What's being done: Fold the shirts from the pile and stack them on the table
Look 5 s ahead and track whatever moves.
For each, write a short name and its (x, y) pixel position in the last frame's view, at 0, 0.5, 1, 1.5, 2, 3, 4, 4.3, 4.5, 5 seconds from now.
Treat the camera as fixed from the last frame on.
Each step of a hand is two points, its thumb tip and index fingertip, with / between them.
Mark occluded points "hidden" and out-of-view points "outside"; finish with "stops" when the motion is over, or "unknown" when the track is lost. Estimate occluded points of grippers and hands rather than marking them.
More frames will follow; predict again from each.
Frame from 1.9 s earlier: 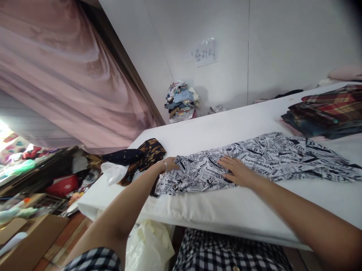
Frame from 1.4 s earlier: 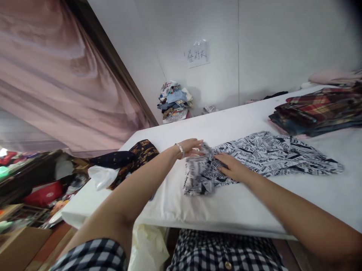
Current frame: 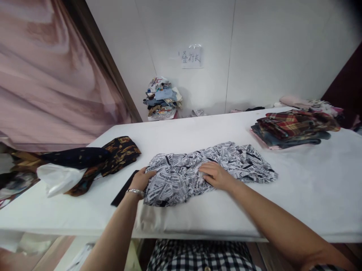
black-and-white newspaper-print shirt: (206, 170) (216, 168) (215, 168) (212, 168) (212, 170) (211, 166) (211, 166) (212, 168) (212, 169) (210, 166)
left hand: (159, 172)/(156, 169) (191, 147)/(186, 142) (189, 168)/(182, 158) (194, 190)/(196, 180) (194, 193)/(194, 184) (186, 179)/(194, 181) (194, 186)/(199, 175) (198, 164)/(197, 155) (208, 151)/(204, 142) unknown
right hand: (202, 177)/(197, 175) (212, 164)/(207, 163) (210, 165)/(208, 156) (208, 163)/(207, 154) (215, 170)/(212, 159) (214, 168)/(215, 155) (225, 167)/(225, 158) (236, 185)/(236, 183) (226, 181)/(225, 184) (217, 173)/(223, 176)

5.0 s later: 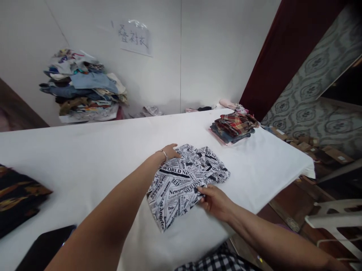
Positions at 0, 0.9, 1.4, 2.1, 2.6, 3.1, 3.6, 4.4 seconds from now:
black-and-white newspaper-print shirt: (186, 181) (172, 195) (173, 193) (175, 195) (178, 194) (173, 206) (174, 200) (174, 194)
right hand: (197, 187)/(202, 188) (212, 200)/(203, 206) (194, 173)/(194, 163) (196, 178)/(197, 164) (202, 194)/(196, 180) (203, 201)/(196, 188) (196, 214)/(188, 200) (194, 183)/(191, 166)

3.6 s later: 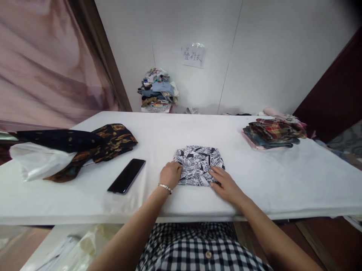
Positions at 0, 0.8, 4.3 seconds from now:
black-and-white newspaper-print shirt: (199, 166) (199, 165) (281, 123)
left hand: (180, 166)/(182, 170) (183, 165)/(181, 164) (189, 175)/(188, 169)
right hand: (212, 182)/(208, 172) (216, 163)/(217, 152) (221, 154)/(219, 151)

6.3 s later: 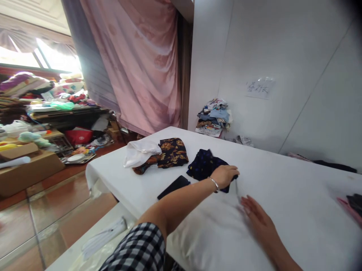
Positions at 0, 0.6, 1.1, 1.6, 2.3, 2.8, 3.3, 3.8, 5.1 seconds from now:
navy shirt with blue and yellow dots: (208, 167) (242, 194) (245, 201) (247, 201) (275, 211) (263, 216) (270, 186) (257, 190) (248, 205)
left hand: (231, 173)/(238, 173) (292, 250)/(317, 255) (230, 194)/(223, 180) (219, 182)/(218, 183) (232, 179)/(236, 178) (217, 173)/(217, 178) (278, 139)/(270, 128) (233, 196)/(234, 187) (216, 185)/(214, 177)
right hand: (246, 208)/(246, 197) (272, 208)/(266, 202) (268, 200)/(270, 212) (295, 202)/(285, 202) outside outside unknown

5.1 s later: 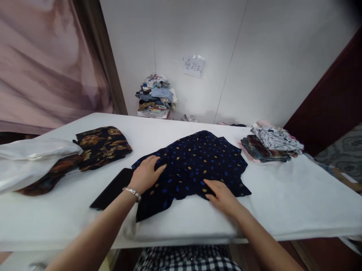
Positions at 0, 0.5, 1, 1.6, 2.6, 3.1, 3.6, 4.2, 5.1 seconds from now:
navy shirt with blue and yellow dots: (191, 170) (192, 168) (194, 162) (195, 163) (187, 167) (185, 166) (191, 167) (191, 168) (197, 169)
left hand: (163, 165)/(161, 159) (156, 155)/(155, 157) (166, 128)/(163, 128) (168, 171)/(168, 172) (136, 184)/(134, 188) (148, 200)/(145, 180) (141, 193)/(142, 186) (142, 192)/(145, 186) (151, 195)/(152, 192)
right hand: (209, 194)/(203, 181) (209, 190)/(202, 188) (207, 193)/(201, 183) (209, 197)/(200, 191) (233, 189)/(226, 187) (237, 164)/(240, 160) (256, 170)/(255, 170) (213, 197)/(209, 180) (235, 188)/(232, 186)

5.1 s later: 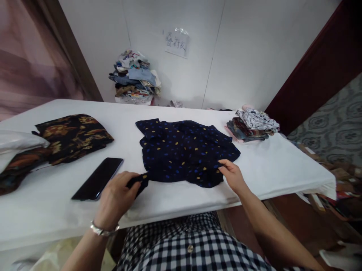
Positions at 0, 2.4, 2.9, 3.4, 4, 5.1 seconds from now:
navy shirt with blue and yellow dots: (184, 152) (175, 159) (168, 153) (165, 154) (167, 156) hidden
left hand: (138, 180)/(139, 178) (111, 193)/(114, 179) (129, 182)/(128, 182) (136, 189)/(134, 185) (134, 195)/(136, 190) unknown
right hand: (219, 165)/(217, 164) (337, 147)/(325, 149) (214, 102)/(216, 106) (226, 143)/(230, 144) (217, 145)/(220, 147) unknown

